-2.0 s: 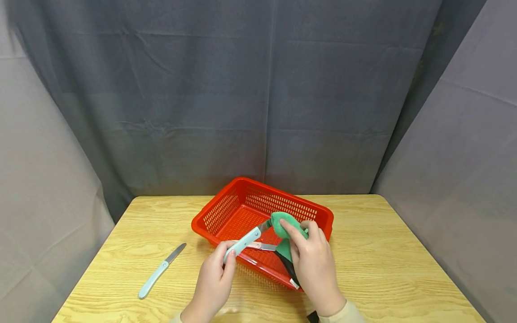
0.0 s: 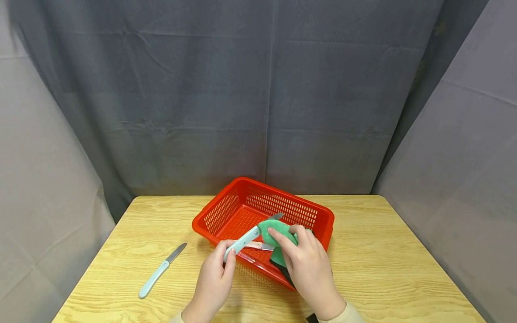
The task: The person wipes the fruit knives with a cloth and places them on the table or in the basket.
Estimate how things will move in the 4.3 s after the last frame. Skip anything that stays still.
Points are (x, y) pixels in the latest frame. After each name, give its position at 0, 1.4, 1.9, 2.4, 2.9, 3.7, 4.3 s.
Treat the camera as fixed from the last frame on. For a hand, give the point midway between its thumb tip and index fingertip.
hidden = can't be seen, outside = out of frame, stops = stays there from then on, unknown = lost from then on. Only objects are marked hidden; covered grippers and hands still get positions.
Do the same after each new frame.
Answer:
green cloth: (279, 240) (292, 235) (292, 234) (281, 239) (280, 240) (288, 237) (296, 233)
right hand: (281, 238) (298, 226) (298, 226) (285, 235) (283, 236) (294, 229) (301, 224)

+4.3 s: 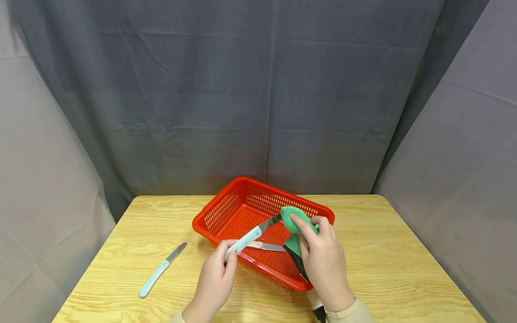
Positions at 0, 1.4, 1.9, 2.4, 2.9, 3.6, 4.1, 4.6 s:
light blue fruit knife: (254, 234) (259, 227) (261, 235) (263, 241) (261, 243) (255, 251) stops
left hand: (247, 246) (251, 229) (256, 233) (259, 236) (255, 238) (246, 236) (255, 228) (246, 225)

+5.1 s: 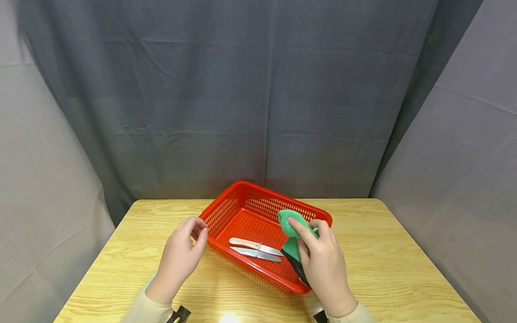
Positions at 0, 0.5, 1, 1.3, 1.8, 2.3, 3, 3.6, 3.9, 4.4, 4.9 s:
light blue fruit knife: hidden (173, 258) (173, 258) (161, 270) (161, 272) (161, 272) (159, 260) (162, 246) (169, 240) (186, 237) (202, 234)
left hand: (215, 228) (191, 236) (173, 262) (169, 271) (170, 280) (167, 283) (167, 271) (167, 257) (174, 251) (190, 246) (207, 243)

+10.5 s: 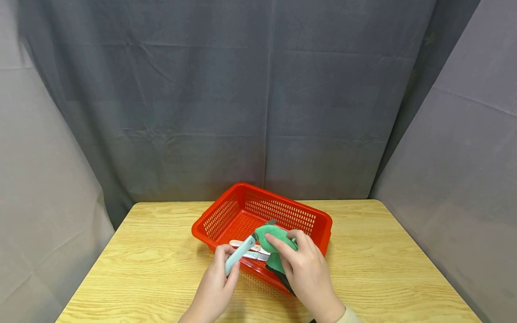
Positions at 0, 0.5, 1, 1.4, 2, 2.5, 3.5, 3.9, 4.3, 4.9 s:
green cloth: (275, 247) (275, 247) (275, 247) (279, 245) (288, 240) (289, 239) (276, 246) (274, 248) (276, 247) (284, 242)
right hand: (279, 243) (279, 243) (279, 243) (283, 240) (294, 232) (296, 231) (282, 241) (278, 245) (281, 242) (290, 236)

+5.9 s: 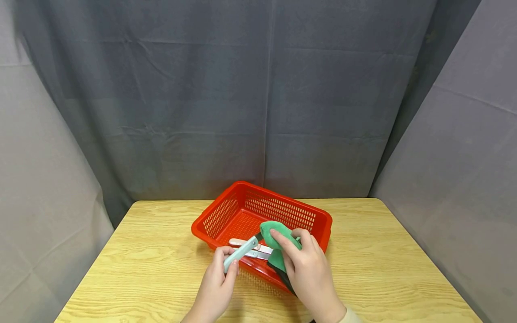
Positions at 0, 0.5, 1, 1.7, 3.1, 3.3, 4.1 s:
green cloth: (278, 244) (274, 247) (277, 245) (291, 238) (275, 247) (276, 247) (287, 241)
right hand: (284, 238) (279, 243) (281, 241) (297, 230) (278, 244) (279, 244) (293, 233)

